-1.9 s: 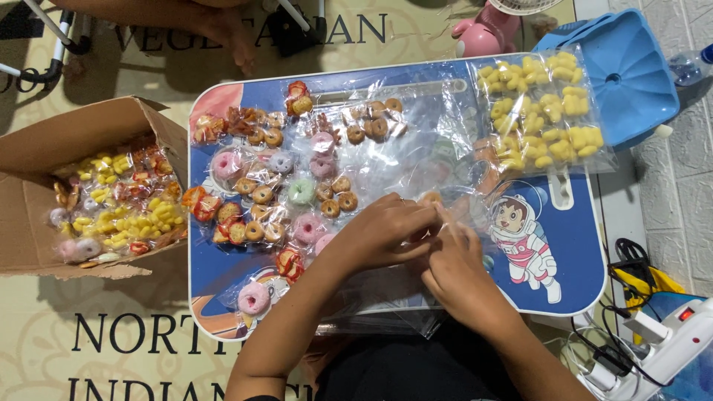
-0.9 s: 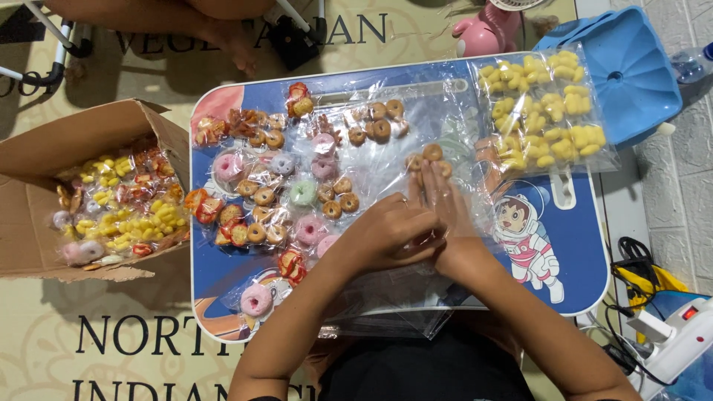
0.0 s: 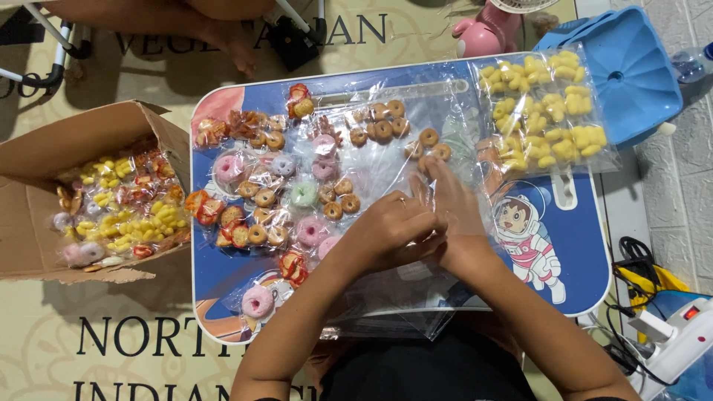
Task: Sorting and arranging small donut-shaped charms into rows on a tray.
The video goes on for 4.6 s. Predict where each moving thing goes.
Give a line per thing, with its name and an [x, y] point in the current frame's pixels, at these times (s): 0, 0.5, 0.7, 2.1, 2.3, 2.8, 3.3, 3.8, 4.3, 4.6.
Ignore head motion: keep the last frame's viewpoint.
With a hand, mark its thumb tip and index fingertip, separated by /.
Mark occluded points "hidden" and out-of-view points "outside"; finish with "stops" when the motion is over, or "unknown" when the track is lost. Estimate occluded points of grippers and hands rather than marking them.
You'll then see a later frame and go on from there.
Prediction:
packet of four brown donut charms: [429, 150] [430, 140] [422, 128] [410, 115] stops
packet of four brown donut charms: [261, 189] [261, 189] [261, 189] [261, 189] [261, 189] [261, 189] [261, 189] [260, 192] [245, 193] [234, 181]
large clear plastic bag: [412, 176] [412, 176] [411, 176] [405, 174] [406, 176] [415, 197] stops
left hand: [441, 238]/[432, 234] [449, 234]/[438, 237] [446, 230]/[437, 237] [451, 237]/[438, 238] [453, 247]/[447, 233] [224, 250]/[208, 240] [255, 206]/[242, 190] [253, 197]/[238, 182] [240, 196]/[214, 173] [223, 190]/[201, 167]
right hand: [431, 202]/[447, 154] [422, 194]/[416, 155] [419, 187]/[405, 157] [414, 237]/[419, 198] [396, 238]/[397, 200] [398, 245]/[397, 209] [396, 246]/[397, 210] [397, 246]/[397, 210] [402, 246]/[398, 210] [420, 283]/[407, 242]

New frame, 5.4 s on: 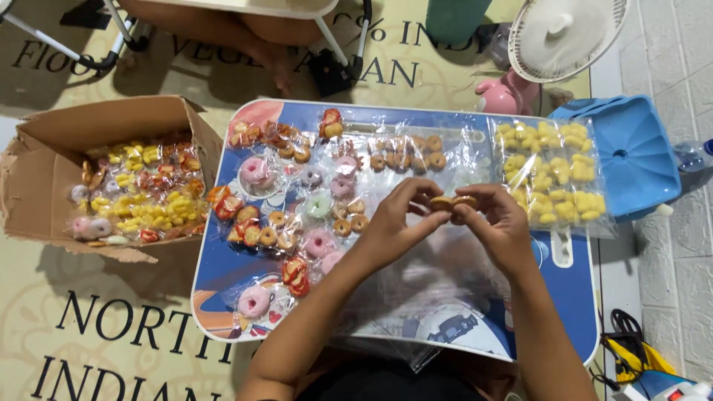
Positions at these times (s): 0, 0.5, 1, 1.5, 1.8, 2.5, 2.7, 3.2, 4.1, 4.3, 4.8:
packet of four brown donut charms: [452, 205] [435, 211] [439, 209] [444, 208] [448, 202] [444, 194] [440, 189] [440, 196] [444, 202] [442, 205] [442, 209]
left hand: [447, 216]/[440, 191] [436, 212]/[433, 201] [437, 212]/[432, 195] [436, 211]/[431, 201] [435, 210]/[425, 191] [434, 207]/[428, 186] [428, 201]/[421, 182] [427, 198]/[424, 191] [426, 198]/[422, 195] [432, 202]/[423, 194] [430, 205]/[425, 196]
right hand: [460, 208]/[461, 189] [450, 213]/[450, 197] [454, 211]/[456, 197] [454, 214]/[456, 197] [455, 208]/[462, 192] [452, 205]/[455, 205] [474, 195]/[481, 177] [454, 204]/[459, 190] [460, 199]/[465, 190] [460, 201]/[466, 192] [454, 202]/[455, 197]

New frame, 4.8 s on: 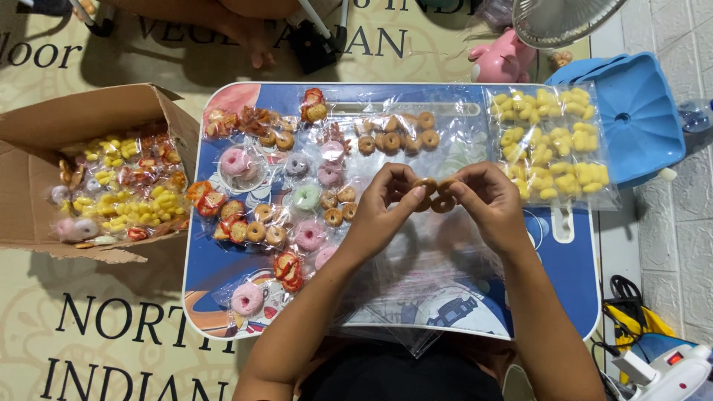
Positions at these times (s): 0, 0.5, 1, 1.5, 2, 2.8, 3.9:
packet of four brown donut charms: [435, 195] [432, 198] [443, 183] [443, 185] [437, 186] [435, 183] [447, 277]
large clear plastic bag: [426, 213] [426, 213] [426, 213] [426, 213] [426, 213] [426, 213] [417, 197]
left hand: [422, 190]/[416, 180] [425, 189]/[421, 182] [427, 190]/[421, 181] [434, 198]/[422, 184] [434, 200]/[421, 178] [425, 189]/[411, 174] [439, 245]/[445, 236]
right hand: [448, 185]/[449, 179] [442, 197]/[445, 183] [462, 182]/[472, 162] [460, 183]/[476, 165] [455, 187]/[470, 167] [450, 189]/[465, 162] [469, 291]/[459, 280]

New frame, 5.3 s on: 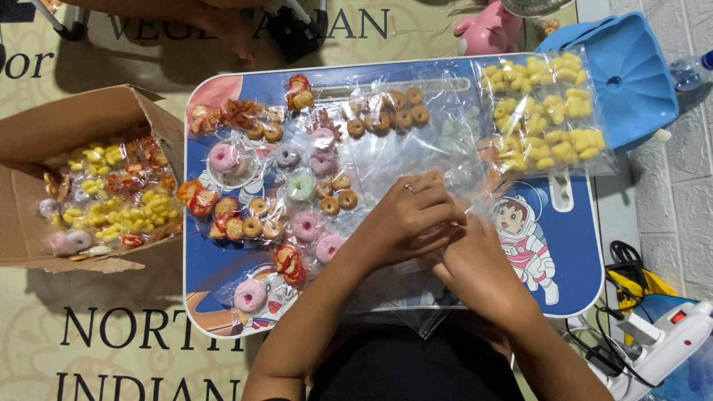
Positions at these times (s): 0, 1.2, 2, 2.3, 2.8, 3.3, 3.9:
packet of four brown donut charms: [436, 185] [430, 121] [429, 102] stops
left hand: [456, 226]/[454, 222] [465, 224]/[465, 221] [464, 224]/[465, 223] [467, 227]/[468, 223] stops
right hand: [425, 259]/[438, 252] [429, 211]/[437, 189] [389, 196]/[404, 152] [383, 194]/[399, 143] [377, 189]/[392, 140] [373, 182]/[382, 141] [375, 183]/[380, 141]

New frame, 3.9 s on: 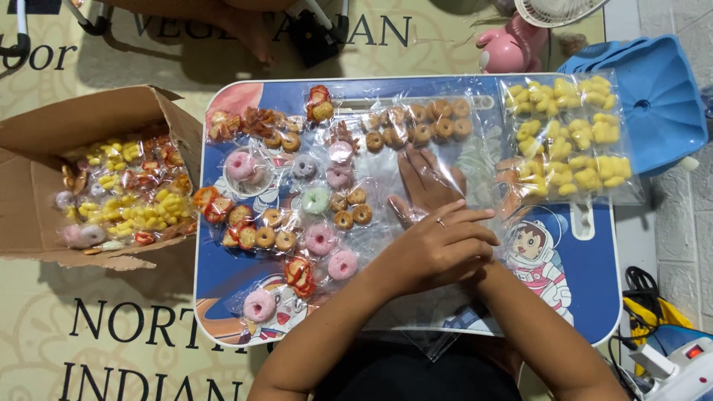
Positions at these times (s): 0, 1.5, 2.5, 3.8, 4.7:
large clear plastic bag: [431, 187] [429, 186] [429, 183] [433, 207] [433, 207]
left hand: [487, 261]/[490, 254] [485, 260]/[489, 253] [482, 258]/[486, 250] [271, 252]/[277, 237] [282, 253]/[270, 217]
right hand: [391, 198]/[400, 156] [395, 190]/[414, 149] [401, 186]/[426, 138] [396, 196]/[407, 154] [396, 199]/[410, 155]

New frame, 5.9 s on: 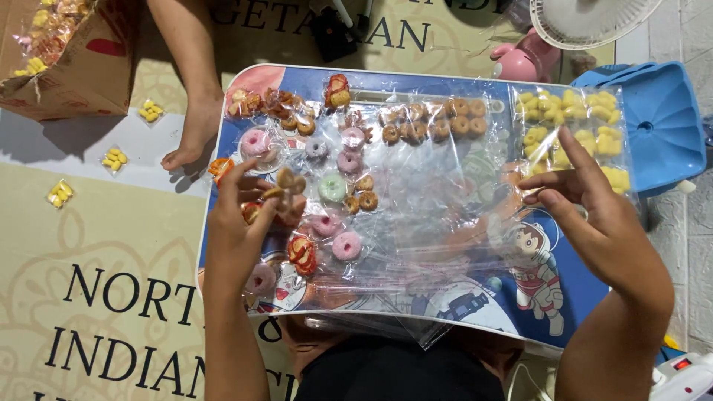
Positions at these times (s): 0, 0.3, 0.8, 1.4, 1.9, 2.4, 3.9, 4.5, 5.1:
packet of four brown donut charms: [285, 195] [378, 155] [446, 163] [441, 171] [446, 174] [439, 176] [438, 179] [481, 151] [433, 175]
left hand: [271, 203]/[256, 164] [361, 177]/[339, 131] [447, 174]/[442, 150] [438, 172]/[437, 162] [442, 176]/[440, 164] [431, 174]/[424, 156] [438, 176]/[429, 160] [428, 168]/[418, 150] [434, 171]/[426, 156]
right hand: [549, 197]/[562, 127] [501, 195]/[497, 143] [448, 182]/[465, 151] [460, 174]/[468, 157] [461, 173]/[467, 157] [460, 172]/[465, 155] [456, 179]/[463, 163] [491, 158]/[508, 158] [453, 182]/[473, 154]

